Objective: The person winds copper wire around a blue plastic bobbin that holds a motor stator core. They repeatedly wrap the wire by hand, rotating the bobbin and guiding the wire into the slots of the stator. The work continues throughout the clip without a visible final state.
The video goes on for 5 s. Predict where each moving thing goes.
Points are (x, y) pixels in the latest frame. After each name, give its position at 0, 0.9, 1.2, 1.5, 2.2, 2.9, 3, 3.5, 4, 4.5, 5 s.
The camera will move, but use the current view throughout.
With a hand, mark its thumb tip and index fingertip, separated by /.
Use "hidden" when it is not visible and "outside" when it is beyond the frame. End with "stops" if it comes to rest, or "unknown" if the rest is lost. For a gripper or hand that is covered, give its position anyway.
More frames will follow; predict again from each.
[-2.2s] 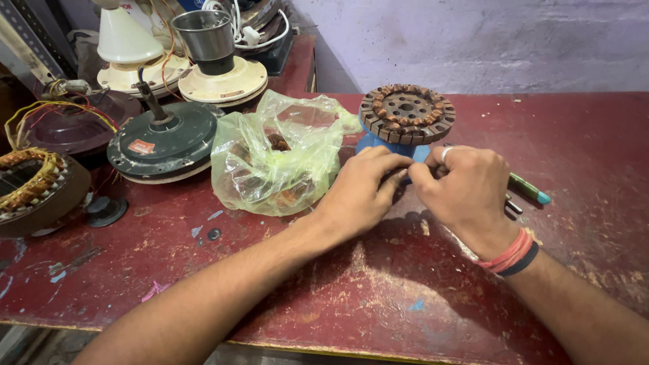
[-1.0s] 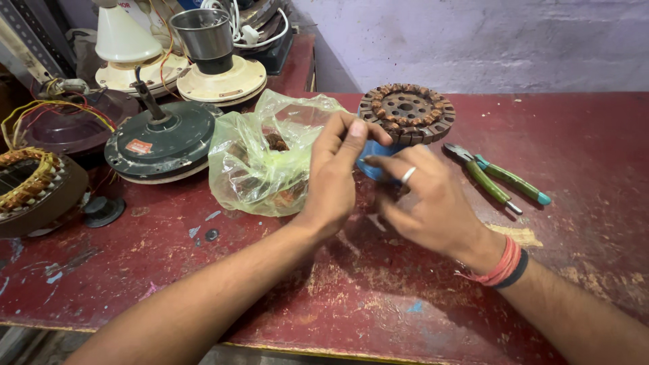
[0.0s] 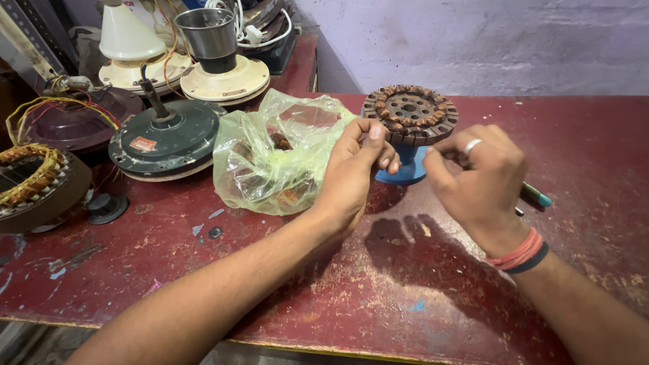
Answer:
thin copper wire: (404, 148) (387, 169) (394, 149) (404, 142) (387, 164) (407, 152) (412, 153) (383, 160) (368, 156) (382, 169) (396, 151)
left hand: (378, 123)/(386, 135) (385, 148)/(377, 166) (390, 134)/(370, 162) (385, 129)/(396, 154) (361, 121)/(384, 135) (407, 140)/(394, 145) (405, 146)/(386, 149) (388, 128)/(383, 147) (350, 104)/(345, 135) (353, 105)/(360, 129) (384, 132)/(365, 161)
right hand: (437, 147)/(443, 153) (391, 204)/(382, 197) (403, 169)/(406, 135) (421, 145)/(426, 139) (407, 195)/(403, 189) (413, 157)/(424, 157) (427, 153)/(439, 160) (381, 214)/(377, 178) (392, 183)/(391, 145) (411, 178)/(416, 180) (412, 164)/(409, 153)

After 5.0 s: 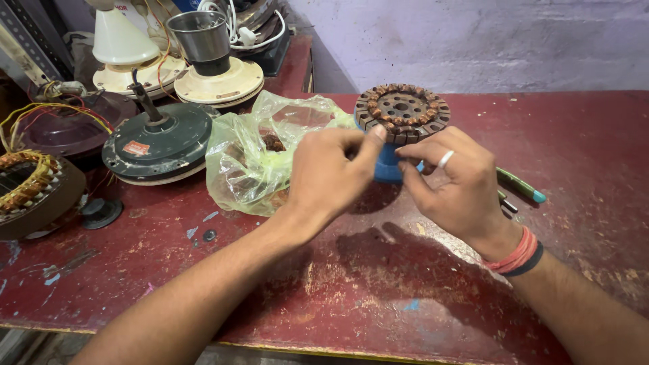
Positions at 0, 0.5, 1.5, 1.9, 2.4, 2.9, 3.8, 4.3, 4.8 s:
thin copper wire: (389, 150) (386, 141) (351, 136) (378, 142) (395, 186) (394, 171) (406, 170) (396, 183) (357, 140)
left hand: (377, 130)/(359, 160) (363, 113)/(389, 141) (328, 104)/(336, 135) (350, 107)/(357, 139) (395, 215)/(387, 210) (392, 138)/(376, 141) (397, 174)/(393, 168) (388, 184)/(381, 185) (334, 109)/(350, 122)
right hand: (405, 163)/(402, 151) (404, 151)/(408, 144) (377, 195)/(379, 136) (400, 147)/(408, 142) (400, 164)/(403, 127) (406, 176)/(416, 176) (414, 166)/(428, 172) (405, 183)/(411, 183) (385, 189)/(383, 142)

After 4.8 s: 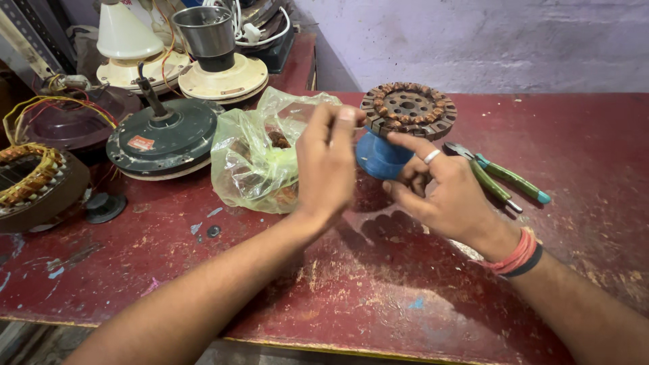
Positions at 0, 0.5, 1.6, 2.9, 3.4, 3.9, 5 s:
thin copper wire: (365, 137) (352, 135) (395, 159) (409, 168) (381, 158) (397, 159) (349, 134)
left hand: (343, 105)/(359, 119) (334, 97)/(342, 121) (391, 147)/(376, 165) (400, 170)/(380, 176) (387, 125)/(387, 136) (394, 151)/(381, 162) (344, 105)/(362, 124)
right hand: (392, 187)/(391, 139) (406, 162)/(412, 143) (400, 173)/(407, 136) (417, 166)/(424, 169) (389, 200)/(387, 184) (395, 165)/(400, 145) (385, 202)/(382, 134)

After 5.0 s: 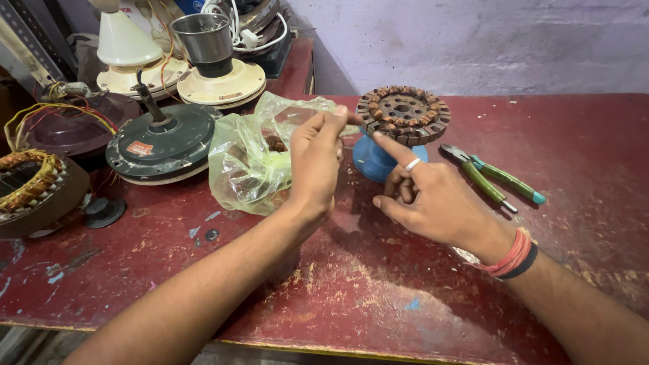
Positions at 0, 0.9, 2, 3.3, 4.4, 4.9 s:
thin copper wire: (347, 137) (344, 142) (373, 153) (392, 162) (366, 175) (368, 179)
left hand: (341, 108)/(360, 127) (327, 108)/(341, 122) (371, 129)/(366, 151) (393, 156)/(391, 149) (363, 144)/(374, 144) (367, 159)/(396, 166)
right hand: (383, 204)/(379, 137) (373, 209)/(367, 167) (383, 192)/(379, 151) (393, 174)/(396, 146) (370, 206)/(361, 180) (374, 194)/(369, 185)

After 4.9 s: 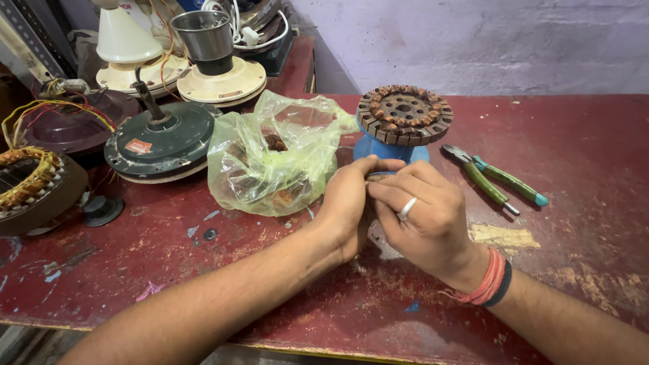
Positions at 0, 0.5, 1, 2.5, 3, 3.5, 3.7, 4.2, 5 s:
thin copper wire: (369, 179) (369, 180) (357, 184) (374, 182) (374, 188) (364, 181) (365, 186) (365, 184) (406, 164)
left hand: (368, 159)/(398, 166) (355, 132)/(372, 175) (355, 157)/(366, 148) (372, 147)/(396, 166) (362, 169)/(365, 170) (362, 176)/(368, 148) (369, 182)/(380, 154) (350, 135)/(397, 151) (397, 165)/(404, 157)
right hand: (376, 195)/(370, 186) (388, 197)/(384, 182) (367, 206)/(365, 187) (383, 206)/(379, 193) (384, 198)/(381, 190) (374, 202)/(373, 180) (380, 199)/(377, 188) (375, 200)/(370, 183) (408, 162)/(405, 150)

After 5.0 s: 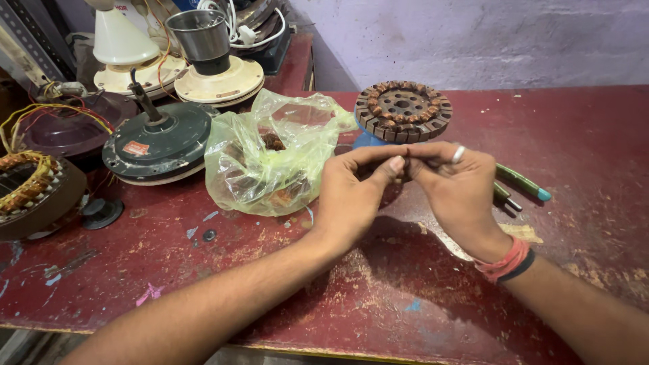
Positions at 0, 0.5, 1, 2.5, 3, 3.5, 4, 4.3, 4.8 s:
thin copper wire: (406, 160) (391, 156) (393, 155) (400, 155) (415, 155) (402, 163) (398, 159) (410, 159) (390, 152)
left hand: (397, 161)/(404, 153) (370, 150)/(378, 146) (388, 157)/(389, 145) (392, 154)/(399, 154) (405, 155)/(409, 169) (397, 160)/(405, 161) (392, 153)/(399, 154) (406, 158)/(409, 158) (384, 139)/(395, 163)
right hand: (408, 158)/(405, 146) (406, 157)/(405, 146) (402, 163)/(400, 151) (408, 165)/(405, 149) (417, 157)/(414, 150) (402, 171)/(402, 157) (402, 169)/(401, 152) (407, 166)/(408, 158) (409, 156)/(423, 143)

